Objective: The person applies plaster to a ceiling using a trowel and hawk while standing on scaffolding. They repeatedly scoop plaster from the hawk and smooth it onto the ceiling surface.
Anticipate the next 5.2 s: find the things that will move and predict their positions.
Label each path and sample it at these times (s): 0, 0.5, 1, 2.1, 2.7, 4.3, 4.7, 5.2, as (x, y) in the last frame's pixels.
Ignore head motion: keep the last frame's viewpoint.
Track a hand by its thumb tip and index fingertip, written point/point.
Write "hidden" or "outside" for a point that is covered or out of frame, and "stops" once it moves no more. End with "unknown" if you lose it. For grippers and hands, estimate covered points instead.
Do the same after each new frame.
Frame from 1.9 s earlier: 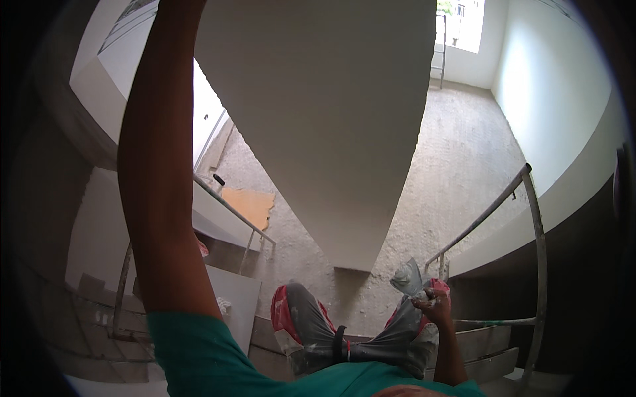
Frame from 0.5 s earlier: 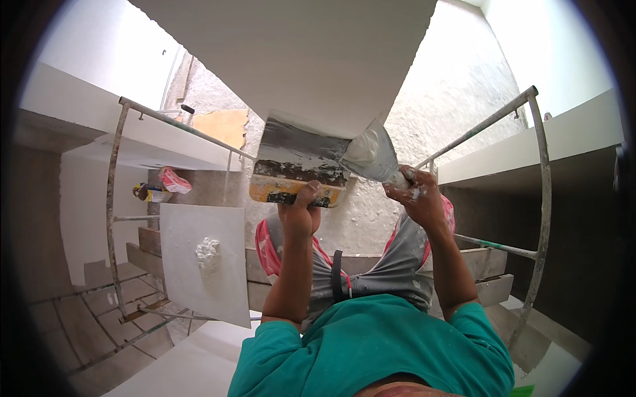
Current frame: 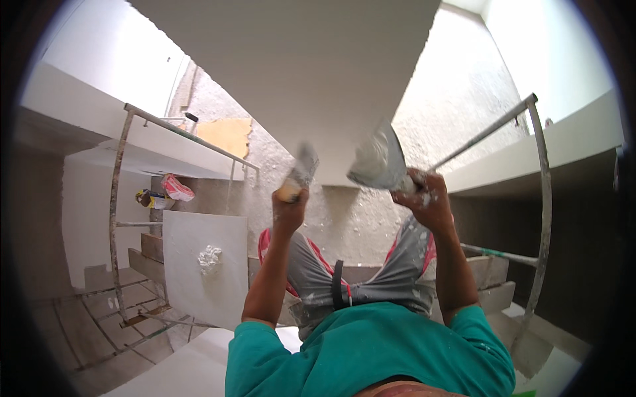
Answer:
wide steel skimming blade with orange and black grip: (299, 172) hidden hidden hidden hidden hidden (288, 50) (300, 152)
small triangular putty knife: (383, 163) (407, 198) (413, 200) (410, 201) (417, 205) (414, 206) (417, 207) (403, 188)
right hand: (394, 196)/(398, 179) (411, 228)/(418, 215) (415, 230)/(425, 215) (416, 231)/(427, 215) (420, 233)/(430, 221) (419, 236)/(429, 221) (422, 233)/(429, 222) (409, 216)/(417, 208)

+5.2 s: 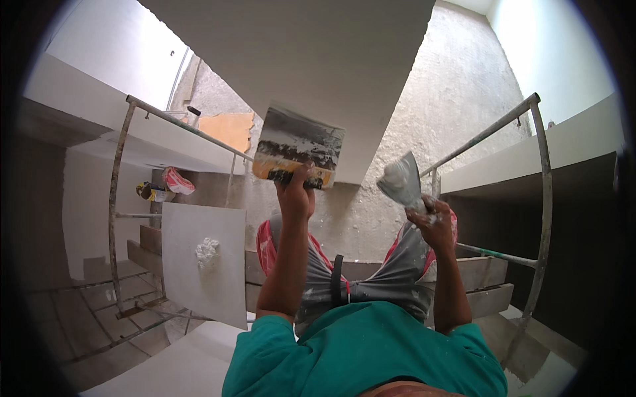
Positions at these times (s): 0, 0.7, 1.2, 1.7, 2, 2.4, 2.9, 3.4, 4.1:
wide steel skimming blade with orange and black grip: (299, 147) (322, 180) (290, 171) (282, 169) (258, 232) hidden hidden hidden hidden
small triangular putty knife: (403, 185) (379, 164) (402, 171) (435, 164) (485, 139) hidden hidden hidden (582, 299)
left hand: (308, 165)/(291, 150) (329, 204)/(331, 185) (298, 190)/(297, 182) (282, 177)/(279, 168) (255, 245)/(255, 231) unknown
right hand: (409, 212)/(417, 204) (390, 195)/(392, 178) (410, 202)/(413, 191) (440, 205)/(445, 192) (496, 218)/(505, 186) unknown

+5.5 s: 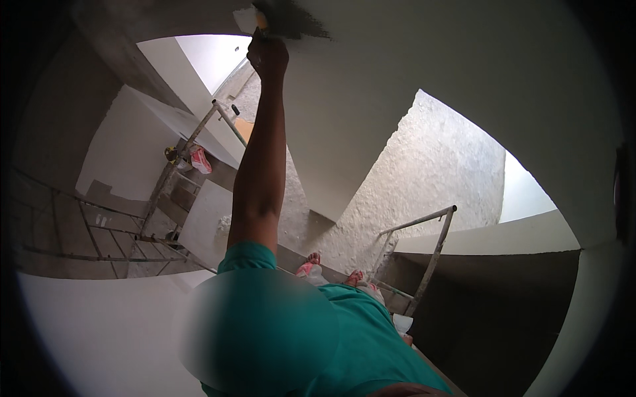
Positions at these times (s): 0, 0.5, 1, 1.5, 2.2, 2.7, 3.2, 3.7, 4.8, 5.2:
wide steel skimming blade with orange and black grip: (262, 18) (326, 51) (237, 23) (371, 75) (305, 27) (237, 24) (353, 49) (229, 23) (251, 69) (259, 50)
small triangular putty knife: (402, 325) (410, 316) (403, 319) (408, 313) (404, 318) (404, 318) (408, 312) (408, 318) (410, 314) (403, 323)
left hand: (273, 38)/(268, 32) (321, 74)/(311, 54) (255, 41)/(250, 38) (369, 98)/(356, 68) (301, 46)/(287, 24) (250, 31)/(248, 29) (349, 68)/(336, 43) (241, 29)/(237, 31) (266, 90)/(262, 87) (269, 67)/(261, 50)

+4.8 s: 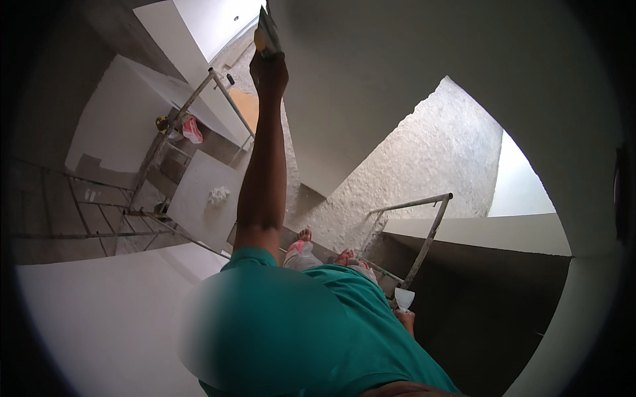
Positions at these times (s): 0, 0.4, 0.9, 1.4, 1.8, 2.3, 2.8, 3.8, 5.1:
wide steel skimming blade with orange and black grip: (266, 33) (278, 14) (278, 28) (317, 21) (310, 38) (309, 130) (351, 199) (263, 44) (263, 14)
small triangular putty knife: (403, 300) (396, 308) (402, 304) (400, 310) (404, 302) (400, 215) (385, 180) (393, 237) (393, 292)
left hand: (281, 56)/(277, 53) (287, 33)/(280, 13) (297, 49)/(286, 29) (329, 43)/(313, 18) (325, 63)/(320, 55) (313, 149)/(297, 126) (331, 208)/(342, 186) (276, 65)/(274, 65) (275, 26)/(270, 22)
right hand: (397, 311)/(397, 314) (391, 318)/(392, 321) (394, 316)/(395, 319) (394, 319)/(394, 321) (397, 314)/(397, 316) (397, 244)/(404, 240) (391, 215)/(397, 209) (392, 254)/(401, 239) (385, 308)/(394, 302)

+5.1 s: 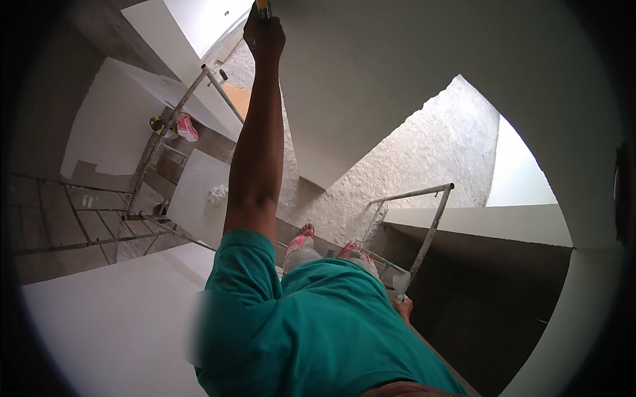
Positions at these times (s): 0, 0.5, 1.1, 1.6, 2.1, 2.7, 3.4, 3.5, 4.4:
wide steel skimming blade with orange and black grip: (262, 7) (352, 25) (278, 3) (390, 48) (275, 2) (398, 43) outside outside (278, 31)
small triangular putty knife: (400, 285) (402, 290) (403, 292) (401, 291) (402, 294) (399, 299) (403, 301) stops
left hand: (276, 20)/(271, 16) (361, 49)/(341, 24) (289, 12)/(284, 3) (392, 79)/(381, 46) (288, 16)/(283, 8) (406, 68)/(389, 38) (295, 16)/outside (305, 17)/outside (294, 57)/(285, 37)
right hand: (393, 301)/(402, 295) (396, 306)/(402, 300) (396, 308)/(402, 303) (395, 306)/(399, 304) (397, 309)/(401, 305) (394, 315)/(398, 312) (396, 316)/(401, 314) (396, 317)/(400, 315) (400, 313)/(402, 311)

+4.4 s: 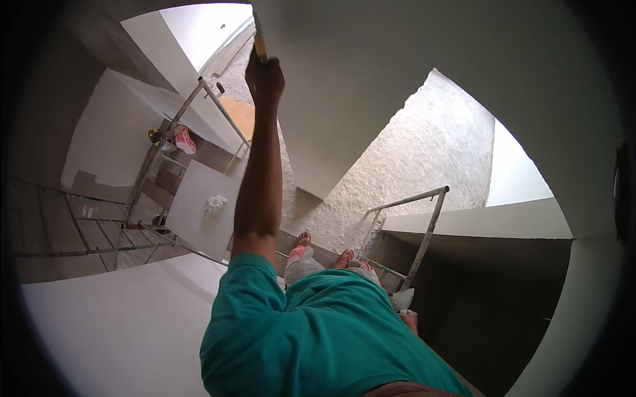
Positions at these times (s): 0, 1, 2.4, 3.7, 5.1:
wide steel skimming blade with orange and black grip: (259, 40) (392, 77) (364, 113) (253, 210) (232, 226)
small triangular putty knife: (402, 300) (402, 300) (410, 292) (340, 210) (302, 250)
left hand: (275, 63)/(267, 45) (388, 101)/(378, 70) (364, 131)/(354, 109) (258, 223)/(247, 211) (233, 229)/(234, 231)
right hand: (397, 316)/(399, 313) (398, 314)/(399, 315) (402, 303)/(405, 306) (349, 229)/(350, 216) (299, 265)/(311, 261)

